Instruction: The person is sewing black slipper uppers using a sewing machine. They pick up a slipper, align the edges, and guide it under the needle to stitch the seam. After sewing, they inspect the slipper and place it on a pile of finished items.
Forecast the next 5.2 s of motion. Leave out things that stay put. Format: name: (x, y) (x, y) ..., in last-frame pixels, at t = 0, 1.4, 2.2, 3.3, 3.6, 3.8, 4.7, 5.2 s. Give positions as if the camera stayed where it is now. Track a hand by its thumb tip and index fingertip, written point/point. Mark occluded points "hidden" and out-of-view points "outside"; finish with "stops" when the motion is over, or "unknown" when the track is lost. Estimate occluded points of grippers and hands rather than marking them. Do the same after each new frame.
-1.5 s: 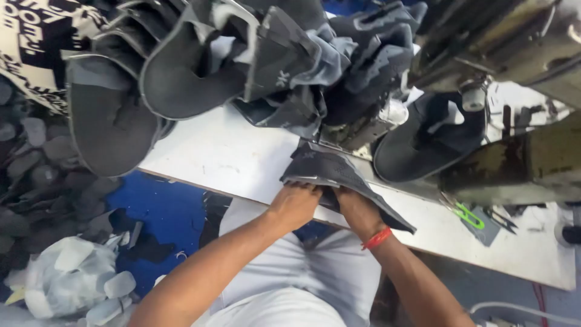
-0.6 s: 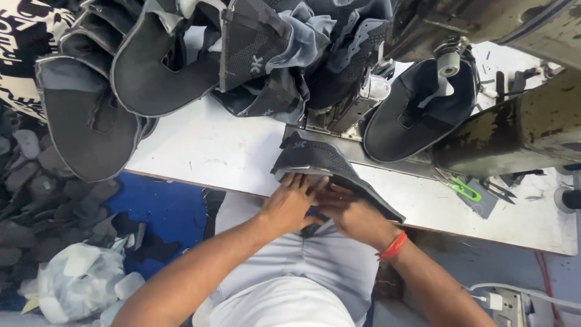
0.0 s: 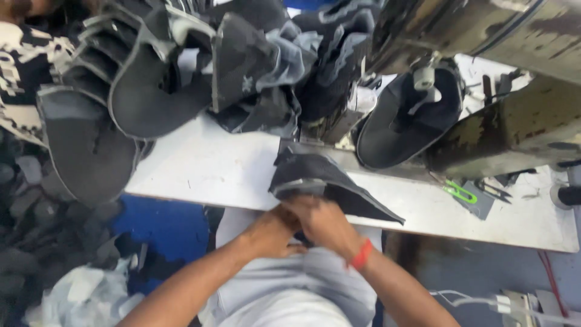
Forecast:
black shoe upper with grey lining: (321, 180) (396, 119) stops
black shoe upper with grey lining: (162, 82) (166, 85) (270, 180) (317, 238) (324, 241) (333, 248) (330, 248) (319, 238)
left hand: (304, 254)/(303, 222) (149, 66)/(122, 44) (289, 203)/(288, 185) (288, 155)/(289, 140) (280, 165)/(284, 137) (300, 179)/(306, 148) (264, 142)/(272, 138) (299, 170)/(302, 156)
right hand: (304, 213)/(290, 197) (380, 194)/(386, 185) (321, 187)/(313, 146) (349, 204)/(348, 175) (353, 203)/(348, 179) (354, 206)/(349, 182) (358, 208)/(353, 185) (349, 203)/(349, 187)

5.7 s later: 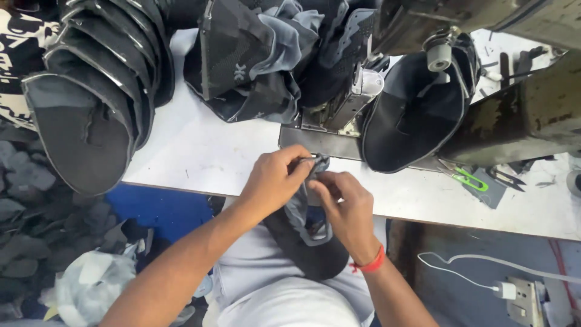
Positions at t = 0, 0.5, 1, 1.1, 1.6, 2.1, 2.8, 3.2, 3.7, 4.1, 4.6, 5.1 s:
black shoe upper with grey lining: (307, 227) (315, 209) (311, 229) (307, 213) (321, 233) (314, 238) (323, 229) (315, 232) (314, 234) (317, 234) (315, 226) (292, 193)
left hand: (309, 162)/(305, 161) (300, 185)/(300, 164) (300, 170)/(308, 154) (281, 167)/(284, 151) (298, 171)/(305, 158) (316, 166)/(316, 157) (310, 168)/(307, 151) (301, 160)/(310, 153) (302, 154)/(307, 154) (311, 192)/(300, 177) (292, 172)/(295, 171) (282, 153)/(279, 132)
right hand: (311, 187)/(318, 177) (333, 182)/(334, 184) (381, 178)/(369, 179) (479, 174)/(457, 188) (337, 204)/(343, 162) (318, 178)/(338, 164) (344, 160)/(355, 152) (313, 188)/(312, 173) (298, 199)/(309, 189) (301, 193)/(306, 177) (306, 189)/(310, 176) (296, 234)/(305, 237)

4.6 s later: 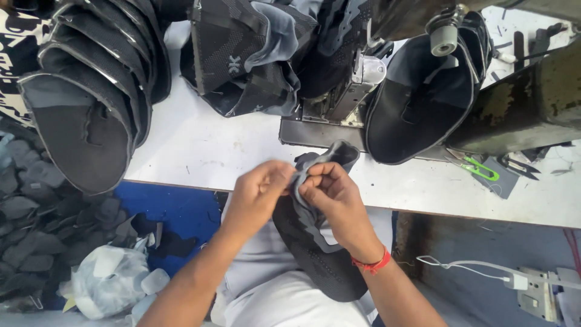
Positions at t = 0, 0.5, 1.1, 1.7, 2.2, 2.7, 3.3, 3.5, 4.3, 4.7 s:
black shoe upper with grey lining: (315, 227) (291, 194) (303, 204) (305, 180) (296, 191) (286, 185) (300, 180) (307, 203) (298, 200) (271, 194)
left hand: (290, 172)/(293, 171) (280, 152)/(276, 131) (246, 163)/(268, 179) (290, 179)/(302, 175) (281, 176)/(296, 170) (269, 170)/(285, 171) (279, 213)/(284, 206) (290, 234)/(302, 202) (281, 234)/(294, 212) (277, 233)/(283, 234)
right hand: (305, 189)/(309, 175) (296, 236)/(305, 240) (349, 179)/(349, 179) (403, 171)/(383, 165) (366, 187)/(364, 179) (358, 189)/(354, 195) (375, 216)/(362, 175) (343, 210)/(351, 190) (375, 186)/(373, 185) (365, 205)/(345, 180)

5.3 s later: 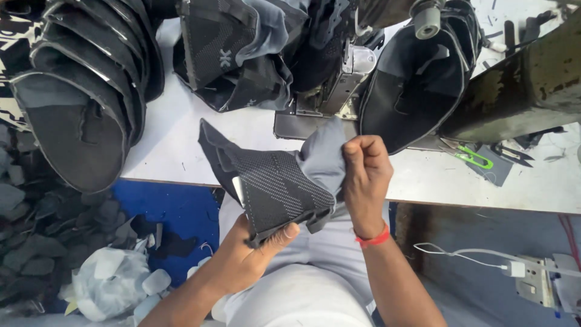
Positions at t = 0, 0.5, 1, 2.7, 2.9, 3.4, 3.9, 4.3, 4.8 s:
black shoe upper with grey lining: (277, 183) (289, 190) (166, 147) (310, 128) (320, 127) (318, 137) (317, 158) (319, 154) (311, 129)
left hand: (294, 227)/(298, 222) (280, 224)/(283, 222) (283, 203)/(284, 182) (316, 186)/(307, 163) (320, 178)/(309, 155) (317, 171)/(312, 151) (321, 170)/(326, 152) (314, 177)/(314, 162) (296, 152)/(299, 135)
right hand: (349, 143)/(347, 148) (345, 157)/(338, 159) (340, 221)/(348, 217) (304, 154)/(297, 136) (310, 136)/(307, 123) (320, 150)/(312, 135) (319, 163)/(312, 140) (319, 170)/(307, 156) (324, 186)/(309, 161)

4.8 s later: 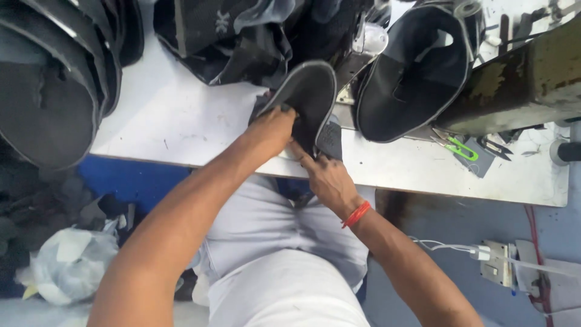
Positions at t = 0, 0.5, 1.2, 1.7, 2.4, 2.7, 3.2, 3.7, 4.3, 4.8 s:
black shoe upper with grey lining: (304, 107) (297, 130) (301, 118) (306, 121) (303, 128) (299, 140) (310, 161) (302, 148) (310, 141) (258, 130)
left hand: (288, 131)/(291, 114) (275, 164)/(284, 162) (294, 134)/(299, 106) (299, 143)/(307, 126) (290, 148)/(293, 135) (284, 154)/(295, 137) (297, 176)/(310, 154) (289, 191)/(288, 188) (300, 202)/(314, 197) (269, 140)/(274, 137)
right hand: (315, 168)/(300, 142) (304, 161)/(305, 129) (314, 153)/(313, 139) (315, 158)/(313, 146) (312, 159)/(314, 155) (317, 165)/(307, 149) (312, 170)/(304, 142) (315, 166)/(310, 157) (290, 164)/(290, 129) (294, 142)/(297, 135)

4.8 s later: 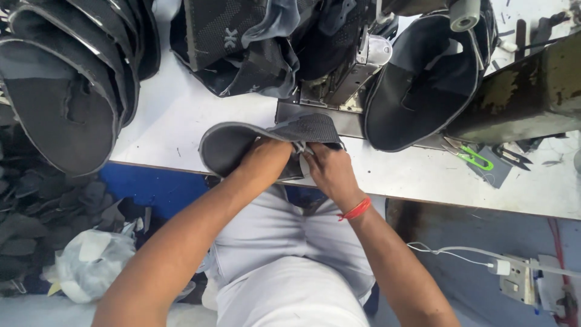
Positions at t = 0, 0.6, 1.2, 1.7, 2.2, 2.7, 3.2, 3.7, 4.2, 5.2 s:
black shoe upper with grey lining: (271, 141) (289, 150) (279, 146) (289, 137) (288, 135) (296, 161) (291, 156) (283, 157) (292, 140) (311, 141)
left hand: (281, 150)/(286, 148) (280, 171)/(297, 154) (292, 153)/(298, 144) (303, 151)/(305, 143) (303, 144)/(309, 137) (291, 171)/(301, 148) (287, 169)/(291, 142) (291, 200)/(292, 183) (297, 177)/(305, 160) (280, 157)/(280, 151)
right hand: (306, 154)/(308, 147) (308, 164)/(309, 156) (319, 167)/(316, 153) (320, 165)/(318, 155) (323, 169)/(322, 154) (303, 195)/(320, 179) (304, 194)/(310, 174) (299, 188)/(293, 170) (339, 139)/(335, 129) (305, 157)/(293, 144)

